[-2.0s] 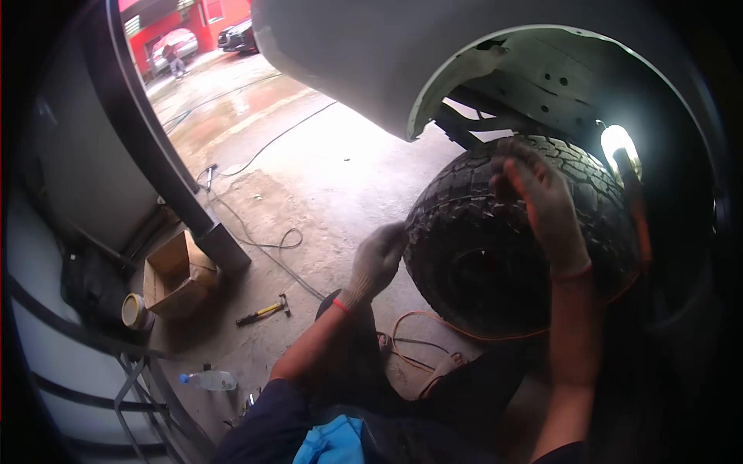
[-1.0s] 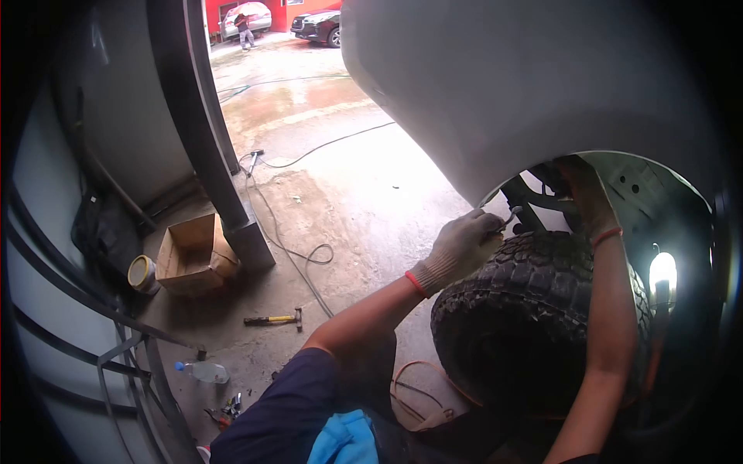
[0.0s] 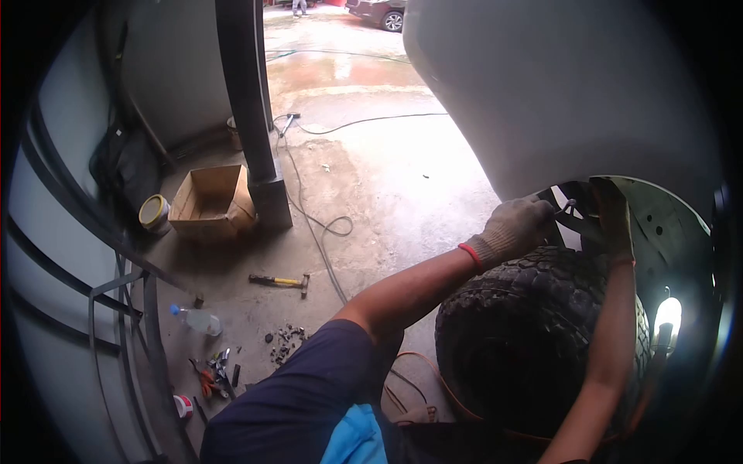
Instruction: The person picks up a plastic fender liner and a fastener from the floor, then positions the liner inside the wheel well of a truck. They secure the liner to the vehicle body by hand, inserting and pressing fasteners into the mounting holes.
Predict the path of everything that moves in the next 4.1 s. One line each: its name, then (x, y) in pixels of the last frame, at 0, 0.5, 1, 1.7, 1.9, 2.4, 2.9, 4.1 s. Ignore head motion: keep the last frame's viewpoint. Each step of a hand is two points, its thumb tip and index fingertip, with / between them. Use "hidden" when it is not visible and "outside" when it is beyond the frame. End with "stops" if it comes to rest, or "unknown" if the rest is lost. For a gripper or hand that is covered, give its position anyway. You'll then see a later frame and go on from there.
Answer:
metal socket wrench: (560, 211) (574, 194) (592, 204) (601, 192) (600, 190) stops
left hand: (552, 219)/(546, 213) (573, 206)/(574, 203) (588, 207)/(588, 198) (592, 197)/(589, 189) (589, 200)/(588, 191) (588, 202)/(579, 196) (588, 194)/(580, 186) (587, 199)/(581, 189)
right hand: (588, 199)/(592, 177) (595, 184)/(591, 183) (607, 195)/(598, 190) (613, 184)/(609, 171) stops

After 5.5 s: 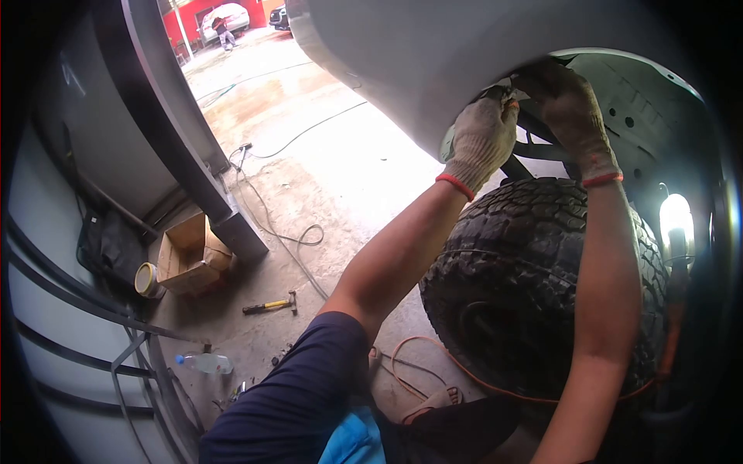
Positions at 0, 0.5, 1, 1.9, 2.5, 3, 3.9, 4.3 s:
metal socket wrench: (509, 95) (478, 116) (574, 92) (579, 91) (484, 103) (602, 91) (597, 85) (595, 84)
left hand: (513, 106)/(502, 100) (482, 111)/(481, 109) (565, 74)/(565, 59) (593, 103)/(574, 85) (467, 133)/(474, 122) (611, 101)/(602, 74) (612, 109)/(590, 68) (607, 109)/(583, 88)
right hand: (520, 77)/(517, 63) (518, 76)/(513, 68) (527, 82)/(519, 72) (546, 104)/(548, 101) (517, 79)/(509, 83) (518, 97)/(508, 106) (512, 113)/(507, 120) (514, 96)/(514, 89)

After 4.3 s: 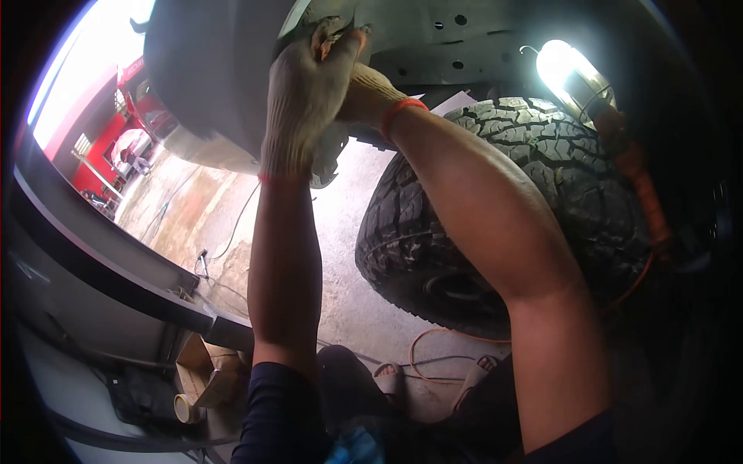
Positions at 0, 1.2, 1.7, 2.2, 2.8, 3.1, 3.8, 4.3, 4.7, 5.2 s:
metal socket wrench: (341, 32) (243, 146) hidden hidden hidden (298, 137) (237, 123) hidden hidden hidden
left hand: (364, 43)/(343, 45) (254, 144)/(237, 137) (335, 40)/(302, 37) (379, 44)/(346, 31) (392, 54)/(354, 52) (315, 109)/(293, 92) (246, 115)/(240, 113) (364, 44)/(334, 32) (353, 80)/(346, 69) (377, 45)/(351, 42)
right hand: (307, 103)/(312, 92) (293, 97)/(302, 95) (301, 90)/(309, 81) (303, 87)/(313, 76) (293, 92)/(308, 78) (285, 93)/(298, 78) (285, 92)/(296, 100) (295, 84)/(313, 68) (292, 92)/(311, 71) (291, 84)/(301, 86)

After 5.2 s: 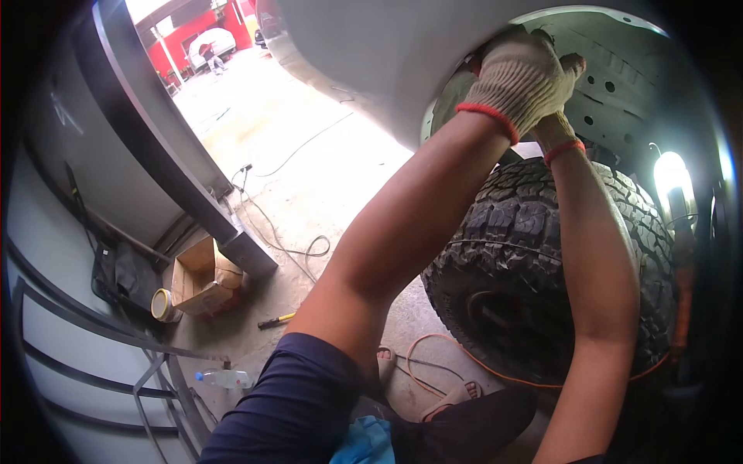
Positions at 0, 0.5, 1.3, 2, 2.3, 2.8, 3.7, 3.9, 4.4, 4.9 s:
metal socket wrench: hidden (457, 100) hidden hidden hidden hidden hidden (455, 113) (454, 96) (436, 85)
left hand: (576, 80)/(549, 59) (468, 121)/(450, 104) (517, 53)/(499, 39) (544, 24)/(533, 20) (550, 44)/(541, 31) (554, 67)/(539, 66) (496, 128)/(480, 99) (463, 123)/(446, 107) (456, 109)/(448, 106) (467, 75)/(459, 69)
right hand: (486, 57)/(477, 63) (476, 66)/(467, 79) (482, 58)/(466, 66) (480, 58)/(478, 58) (482, 59)/(483, 56) (480, 61)/(489, 52) (471, 77)/(482, 70) (480, 67)/(476, 77) (474, 68)/(449, 85) unknown

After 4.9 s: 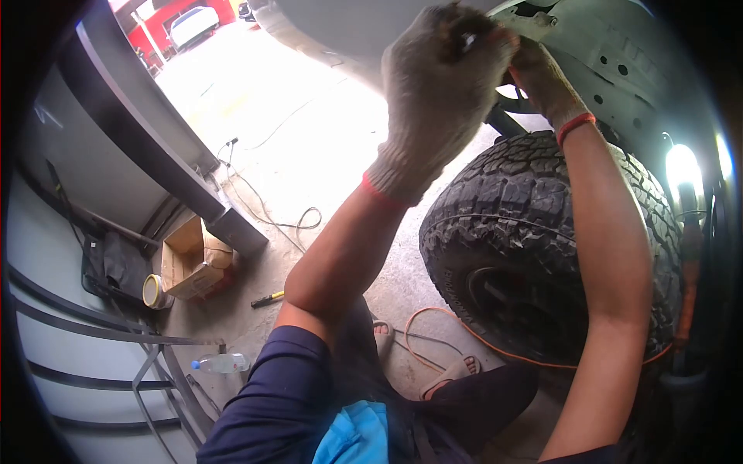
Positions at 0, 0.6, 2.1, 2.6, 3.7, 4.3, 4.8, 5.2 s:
left hand: (506, 34)/(493, 28) outside (564, 50)/(555, 46) (575, 70)/(563, 50) (456, 72)/(446, 66) (460, 78)/(455, 74) (454, 67)/(454, 48) outside

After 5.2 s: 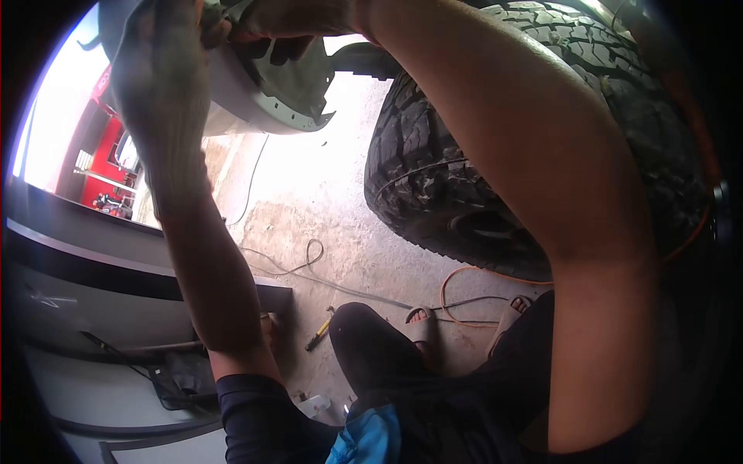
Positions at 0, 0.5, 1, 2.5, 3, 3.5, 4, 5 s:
metal socket wrench: hidden hidden hidden hidden (232, 76) (160, 25) (176, 2) hidden
left hand: (172, 3)/outside outside outside (289, 51)/(291, 42) (240, 90)/(239, 78) (190, 26)/(194, 22) outside outside
right hand: (258, 29)/(243, 42) (269, 25)/(259, 39) (269, 26)/(261, 38) (275, 28)/(273, 30) (276, 30)/(274, 32) (275, 34)/(269, 37) (271, 42)/(269, 39) (241, 31)/(252, 45)

